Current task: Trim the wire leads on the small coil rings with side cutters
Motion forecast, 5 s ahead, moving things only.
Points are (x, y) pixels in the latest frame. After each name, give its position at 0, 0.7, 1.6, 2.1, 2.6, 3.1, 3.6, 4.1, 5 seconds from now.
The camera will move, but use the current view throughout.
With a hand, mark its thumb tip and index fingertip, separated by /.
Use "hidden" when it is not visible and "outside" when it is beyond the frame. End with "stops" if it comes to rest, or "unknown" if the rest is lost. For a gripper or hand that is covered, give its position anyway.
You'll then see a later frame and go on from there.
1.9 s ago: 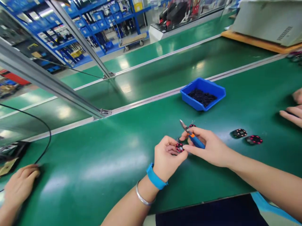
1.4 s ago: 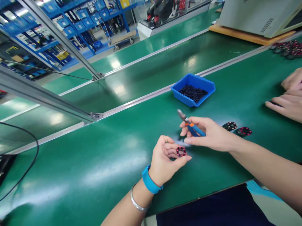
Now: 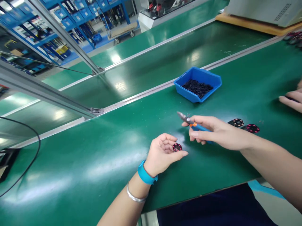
blue and orange side cutters: (194, 126) (193, 139) (194, 140) (205, 115) (203, 110) (190, 121) (189, 126) (188, 128) (191, 118)
small red and black coil ring: (177, 148) (171, 147) (171, 147) (153, 137) (137, 135) stops
small red and black coil ring: (188, 120) (188, 120) (188, 120) (188, 120) (190, 120) (185, 128) (183, 134) (187, 138) (184, 147)
left hand: (191, 155)/(176, 142) (184, 155)/(177, 141) (182, 155)/(177, 140) (156, 140)/(152, 125) (193, 128)/(186, 120) (189, 133)/(184, 130) (191, 134)/(184, 133) (189, 143)/(177, 126) (193, 156)/(178, 143)
right hand: (188, 134)/(184, 130) (193, 144)/(195, 151) (195, 146)/(202, 153) (199, 118)/(196, 124) (196, 116)/(193, 114) (183, 134)/(182, 126) (183, 139)/(182, 131) (181, 137)/(179, 132) (182, 129)/(183, 123)

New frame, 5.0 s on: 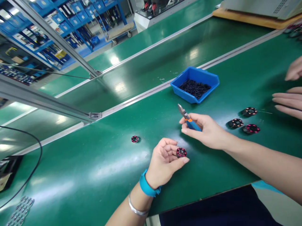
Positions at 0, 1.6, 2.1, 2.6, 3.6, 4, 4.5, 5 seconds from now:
blue and orange side cutters: (189, 121) (191, 146) (192, 146) (193, 147) (192, 147) (192, 148) (192, 147) (189, 131)
small red and black coil ring: (181, 153) (170, 154) (172, 157) (173, 157) (175, 156) (174, 156) (175, 155) (154, 146)
left hand: (191, 160)/(177, 146) (179, 163)/(178, 148) (180, 165)/(179, 149) (182, 166)/(181, 152) (185, 163)/(185, 151) (184, 163)/(183, 149) (185, 164)/(183, 147) (158, 148)/(156, 141)
right hand: (180, 132)/(181, 126) (192, 156)/(187, 156) unknown

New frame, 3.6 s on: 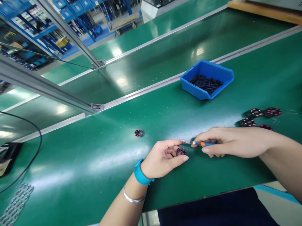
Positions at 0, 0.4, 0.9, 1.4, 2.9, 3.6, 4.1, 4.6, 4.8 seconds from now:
blue and orange side cutters: (200, 144) (200, 145) (200, 145) (197, 128) (240, 115) (191, 128) (199, 117) (200, 120) (200, 115)
small red and black coil ring: (181, 152) (180, 152) (180, 151) (159, 140) (140, 128) stops
small black coil ring with copper spots: (247, 123) (247, 123) (247, 123) (247, 123) (196, 138) (180, 144) stops
left hand: (193, 160)/(191, 148) (192, 160)/(189, 145) (192, 161)/(189, 144) (162, 143)/(161, 136) (200, 142)/(194, 129) (184, 147)/(179, 142) (185, 148)/(183, 145) (186, 149)/(180, 145) (189, 149)/(179, 146)
right hand: (200, 152)/(199, 156) (202, 152)/(205, 158) (202, 152)/(209, 157) (194, 135)/(192, 138) (231, 124)/(217, 110) (187, 139)/(187, 134) (186, 133)/(189, 125) (188, 135)/(189, 126) (186, 133)/(190, 125)

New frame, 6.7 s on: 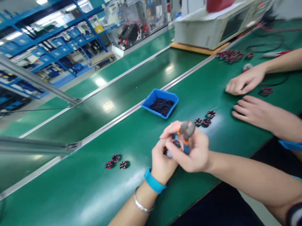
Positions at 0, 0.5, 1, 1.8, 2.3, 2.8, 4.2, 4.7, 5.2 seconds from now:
blue and orange side cutters: (184, 136) (155, 146) (154, 143) (157, 138) (165, 136) (177, 132) (157, 137) (155, 145) (156, 142)
small red and black coil ring: (176, 144) (155, 161) (153, 161) (152, 161) (131, 162) stops
small black coil ring with copper spots: (198, 122) (198, 122) (198, 122) (198, 122) (198, 122) hidden (149, 164) stops
left hand: (179, 148)/(176, 144) (159, 164)/(154, 161) (156, 164)/(149, 159) (155, 163)/(149, 160) unknown
right hand: (172, 140)/(171, 128) (148, 157)/(150, 150) (145, 157)/(151, 146) (150, 151)/(153, 143) unknown

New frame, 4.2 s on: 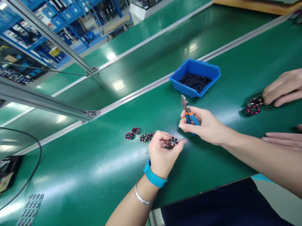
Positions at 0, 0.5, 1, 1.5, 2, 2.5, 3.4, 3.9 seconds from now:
blue and orange side cutters: (189, 114) (184, 123) (188, 119) (187, 128) (191, 133) (192, 134) (191, 134) (189, 126)
left hand: (185, 140)/(171, 140) (186, 141)/(170, 141) (186, 142)/(171, 135) (185, 143)/(171, 137) (182, 145)/(174, 135) (184, 147)/(174, 135) (183, 146)/(175, 134) (183, 147)/(177, 133)
right hand: (177, 128)/(182, 119) (177, 135)/(178, 128) (176, 132)/(180, 124) (182, 140)/(182, 135) (190, 142)/(191, 144) (190, 143)/(195, 146) (189, 142)/(192, 146) (187, 135)/(193, 139)

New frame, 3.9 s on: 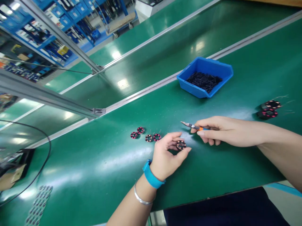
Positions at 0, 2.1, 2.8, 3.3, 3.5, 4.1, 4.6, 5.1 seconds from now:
blue and orange side cutters: (198, 127) (190, 139) (296, 161) (238, 132) (238, 115) (197, 141) (193, 136) (198, 123)
small red and black coil ring: (268, 114) (268, 114) (274, 112) (214, 130) (196, 135) (171, 142) (177, 149) (188, 162)
small black coil ring with copper spots: (272, 105) hidden (282, 103) (253, 111) (242, 114) (209, 122) stops
left hand: (191, 149)/(184, 134) (142, 71)/(135, 69) (284, 128)/(283, 98) unknown
right hand: (195, 137)/(202, 141) (191, 143)/(187, 145) (265, 174)/(275, 143) (222, 138)/(218, 122) (225, 124)/(213, 112) (192, 146)/(186, 150) (187, 148)/(186, 146) (187, 136)/(186, 130)

